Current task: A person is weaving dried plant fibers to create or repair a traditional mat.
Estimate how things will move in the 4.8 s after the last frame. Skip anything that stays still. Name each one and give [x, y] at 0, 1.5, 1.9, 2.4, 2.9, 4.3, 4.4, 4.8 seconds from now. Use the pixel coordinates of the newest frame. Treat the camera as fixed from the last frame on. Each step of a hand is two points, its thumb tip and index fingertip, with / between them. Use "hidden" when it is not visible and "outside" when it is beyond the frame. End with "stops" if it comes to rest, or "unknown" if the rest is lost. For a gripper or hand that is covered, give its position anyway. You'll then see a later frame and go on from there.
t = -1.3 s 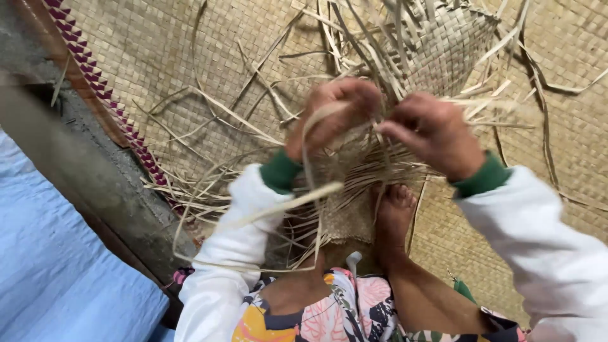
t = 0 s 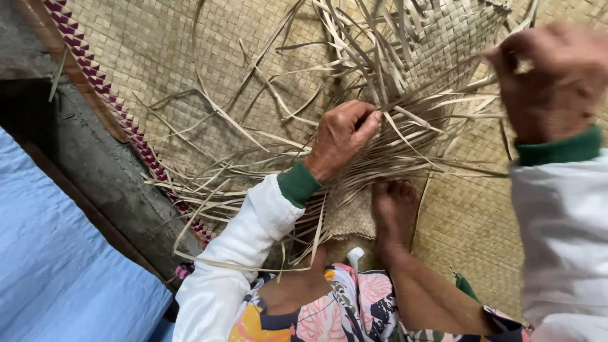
left hand: [377, 116]/[374, 119] [382, 114]/[386, 105] [389, 111]/[384, 114] [390, 109]/[385, 113] [386, 104]/[387, 98] [398, 103]/[386, 88] [395, 105]/[383, 88] [394, 114]/[379, 109]
right hand: [476, 38]/[504, 59] [392, 103]/[393, 94] [398, 77]/[397, 84] [404, 105]/[403, 101] [392, 100]/[393, 90] [404, 103]/[408, 93] [414, 131]/[411, 132] [389, 129]/[400, 131]

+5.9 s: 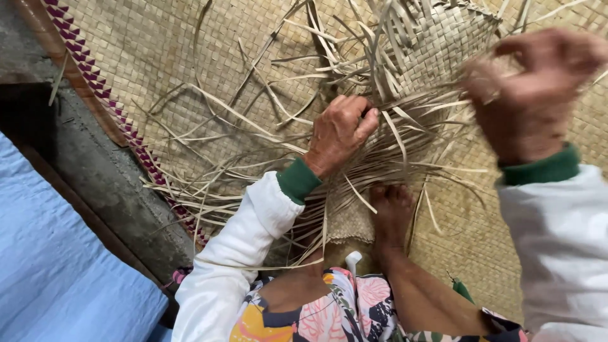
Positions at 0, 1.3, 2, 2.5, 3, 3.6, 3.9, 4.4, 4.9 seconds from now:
left hand: [374, 112]/[362, 118] [377, 116]/[379, 111] [375, 115]/[372, 113] [386, 112]/[389, 105] [381, 108]/[377, 110] [392, 109]/[385, 111] [390, 105]/[394, 92] [388, 102]/[387, 98] [397, 118]/[386, 87]
right hand: [459, 60]/[486, 59] [387, 103]/[384, 108] [377, 81]/[378, 89] [390, 94]/[394, 105] [409, 7]/[410, 11] [384, 70]/[383, 66] [402, 100]/[407, 98] [401, 96]/[394, 84] [382, 157]/[382, 155]

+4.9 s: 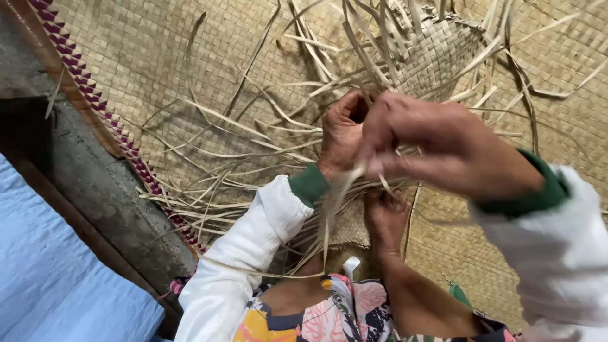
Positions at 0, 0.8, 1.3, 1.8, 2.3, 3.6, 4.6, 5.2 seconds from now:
partly woven straw mat with loose fiber strips: [386, 128] [388, 129] [393, 129] [394, 131] [391, 130] [394, 131] [394, 131] [393, 139]
left hand: [391, 125]/[380, 94] [378, 115]/[376, 109] [374, 119]/[381, 108] [381, 116]/[379, 113] [380, 111]/[385, 103] [382, 99]/[379, 113] [386, 105]/[384, 91] [375, 112]/[378, 110]
right hand: [375, 166]/[375, 164] [413, 93]/[418, 98] [380, 106]/[378, 98] [377, 88]/[384, 97] [384, 103]/[392, 103] [415, 134]/[408, 132] [358, 196]/[349, 199] [393, 123]/[399, 127]

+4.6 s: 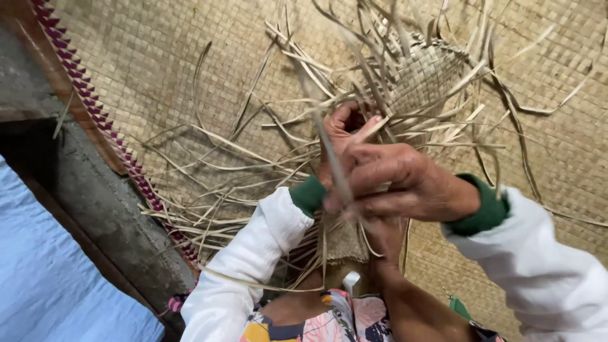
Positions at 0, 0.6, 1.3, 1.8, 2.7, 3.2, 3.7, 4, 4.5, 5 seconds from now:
partly woven straw mat with loose fiber strips: [382, 144] [384, 153] [388, 152] [387, 151] [389, 153] [389, 151] [388, 145] [389, 140] [387, 151] [404, 126]
left hand: [375, 120]/[373, 108] [366, 128]/[368, 125] [371, 126]/[373, 128] [371, 126]/[378, 120] [373, 125]/[374, 117] [378, 116]/[382, 112] [378, 107]/[375, 120] [372, 98]/[356, 115] [379, 90]/[362, 102] [387, 78]/[366, 89]
right hand: [349, 206]/[340, 208] [383, 137]/[389, 141] [381, 99]/[380, 93] [389, 120]/[376, 124] [372, 100]/[378, 102] [389, 109]/[389, 105] [400, 140]/[400, 142] [432, 150]/[431, 128] [391, 208]/[406, 181] [422, 165]/[431, 156]

